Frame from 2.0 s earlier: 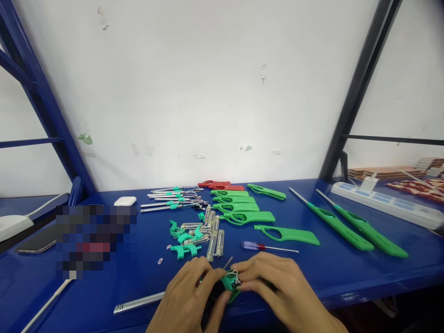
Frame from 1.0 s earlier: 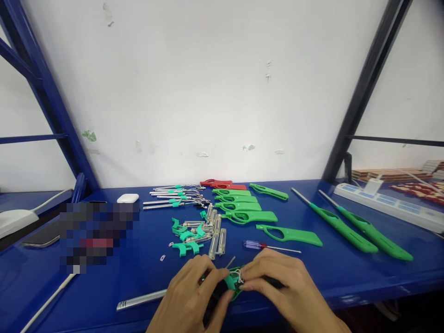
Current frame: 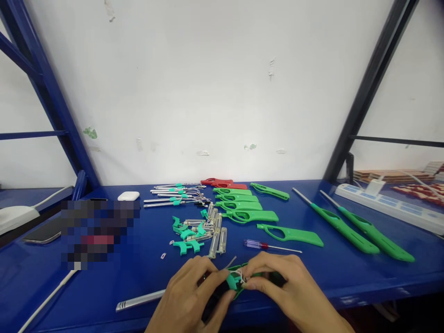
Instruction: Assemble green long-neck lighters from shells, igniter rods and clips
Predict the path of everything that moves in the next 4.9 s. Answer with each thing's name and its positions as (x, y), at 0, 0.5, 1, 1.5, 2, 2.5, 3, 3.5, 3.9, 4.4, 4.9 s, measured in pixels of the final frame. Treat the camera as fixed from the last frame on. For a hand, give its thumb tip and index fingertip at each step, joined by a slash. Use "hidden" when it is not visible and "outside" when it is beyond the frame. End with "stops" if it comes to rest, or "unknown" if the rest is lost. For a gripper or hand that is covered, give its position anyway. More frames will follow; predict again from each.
metal igniter rod with teal collar: (156, 295) (157, 296) (157, 295) (155, 298) (154, 299) (155, 297) (154, 298) (160, 285) stops
left hand: (224, 286)/(233, 277) (224, 286)/(233, 277) (225, 286)/(233, 276) (224, 285)/(232, 278) (224, 283)/(232, 277) (223, 282)/(232, 274) (223, 283)/(232, 276) (223, 279)/(232, 272) stops
right hand: (240, 280)/(240, 283) (242, 279)/(242, 281) (243, 274)/(246, 288) (239, 277)/(245, 283) (238, 274)/(242, 280) (238, 273)/(244, 284) (238, 274)/(248, 288) (239, 276)/(242, 286) stops

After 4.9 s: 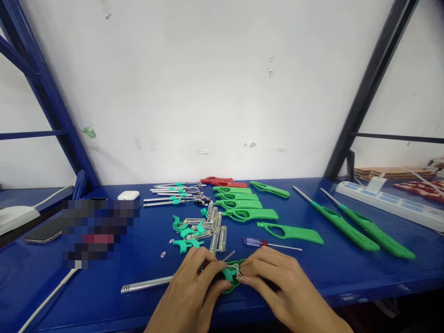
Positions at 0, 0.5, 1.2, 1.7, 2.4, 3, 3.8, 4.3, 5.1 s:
green lighter shell half, open side up: (237, 277) (236, 276) (240, 276) (240, 276) (238, 276) (239, 276) (248, 270) stops
metal igniter rod with teal collar: (161, 281) (161, 281) (161, 281) (161, 280) (197, 273) (175, 277) (165, 280) stops
clear fuel tank: (222, 239) (222, 239) (222, 239) (222, 239) (222, 239) (222, 239) (222, 239) (225, 244) (224, 212)
small metal clip: (163, 254) (163, 254) (163, 254) (163, 254) (163, 254) (163, 254) (163, 254) (164, 253) (203, 210)
left hand: (221, 276)/(230, 271) (221, 275)/(230, 269) (219, 278)/(232, 268) (220, 279)/(229, 249) (194, 275)/(203, 273) (192, 284)/(209, 277) (167, 237)/(178, 236) (157, 250)/(168, 247) (195, 213)/(203, 214)
right hand: (241, 275)/(240, 286) (242, 274)/(241, 286) (249, 275)/(244, 289) (249, 274)/(244, 287) (247, 272)/(244, 288) (248, 271)/(246, 287) (236, 239)/(221, 242) (233, 245)/(220, 247) (225, 218)/(219, 214)

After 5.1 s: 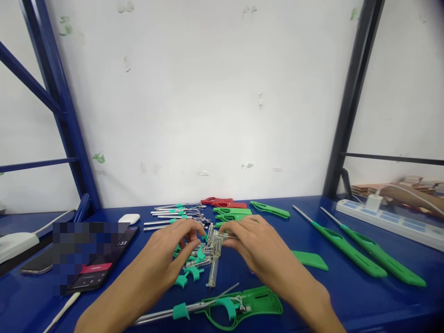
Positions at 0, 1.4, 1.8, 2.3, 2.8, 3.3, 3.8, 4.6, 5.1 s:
clear fuel tank: (223, 237) (225, 236) (226, 237) (222, 238) (219, 232) (219, 233) (225, 233) (259, 279) (257, 278)
left hand: (196, 238)/(203, 239) (205, 230)/(213, 236) (203, 231)/(213, 236) (193, 239)/(199, 257) (188, 251)/(203, 263) (192, 245)/(207, 264) (201, 236)/(206, 255) (225, 287)/(234, 294) (227, 282)/(237, 294)
right hand: (225, 242)/(220, 238) (222, 244)/(216, 236) (222, 244)/(215, 237) (222, 245)/(212, 239) (235, 235)/(211, 235) (239, 236)/(215, 243) (231, 239)/(218, 237) (260, 292)/(250, 291) (258, 289)/(247, 289)

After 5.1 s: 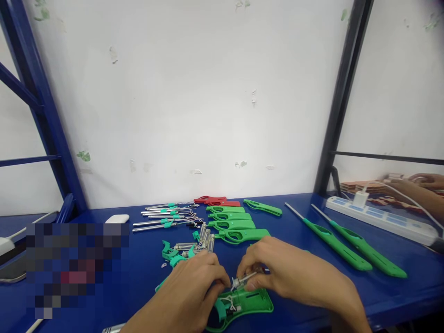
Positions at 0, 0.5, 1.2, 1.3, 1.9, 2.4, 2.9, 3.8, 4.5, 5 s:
left hand: (218, 283)/(228, 295) (216, 280)/(226, 292) (216, 281)/(222, 289) (216, 280)/(222, 289) (219, 281)/(223, 294) (218, 281)/(222, 294) (219, 278)/(225, 287) (219, 276)/(222, 289) (220, 277)/(222, 290) (221, 281)/(225, 295)
right hand: (249, 289)/(238, 289) (244, 285)/(238, 286) (242, 283)/(237, 287) (243, 283)/(237, 287) (242, 289)/(239, 289) (240, 291)/(236, 288) (239, 292)/(238, 286) (242, 288)/(239, 287) (242, 289)/(239, 288) (242, 293)/(240, 292)

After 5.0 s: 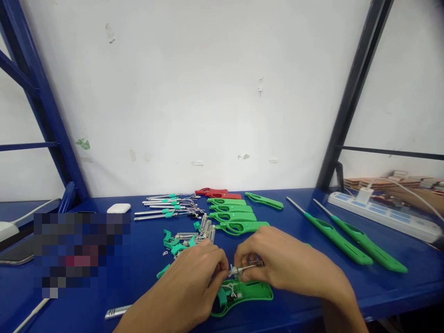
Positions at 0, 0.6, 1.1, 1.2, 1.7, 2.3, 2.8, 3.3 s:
metal igniter rod with teal collar: (119, 311) (119, 311) (119, 311) (119, 311) (149, 304) (148, 301) stops
clear fuel tank: (246, 268) (246, 269) (250, 274) (250, 273) (250, 273) (246, 281) stops
left hand: (221, 270)/(224, 283) (224, 270)/(228, 284) (211, 275)/(223, 282) (214, 288)/(223, 288) (218, 305)/(224, 300) (212, 308)/(224, 299) (208, 306)/(219, 308) (209, 305)/(219, 306)
right hand: (242, 282)/(240, 281) (242, 283)/(240, 280) (247, 290)/(242, 283) (246, 288)/(241, 281) (251, 283)/(247, 284) (254, 284)/(245, 289) (259, 288)/(266, 303) (259, 290)/(261, 302)

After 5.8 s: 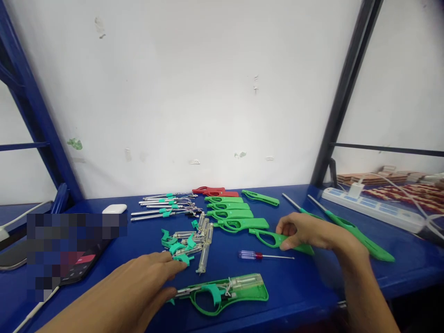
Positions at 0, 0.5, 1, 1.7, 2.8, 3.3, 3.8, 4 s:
green lighter shell half, open side up: (232, 293) (232, 293) (232, 293) (232, 293) (227, 305) stops
metal igniter rod with teal collar: (182, 293) (182, 293) (182, 293) (182, 293) hidden hidden (105, 308) (106, 306)
green lighter shell cover half: (283, 241) (277, 259) (242, 273) (230, 272) (226, 289) stops
right hand: (283, 251)/(279, 238) (273, 258)/(278, 254) (243, 281)/(237, 267) (239, 295)/(233, 283) (237, 314)/(229, 289) (242, 313)/(242, 287) (244, 321)/(245, 296) (242, 322)/(245, 296)

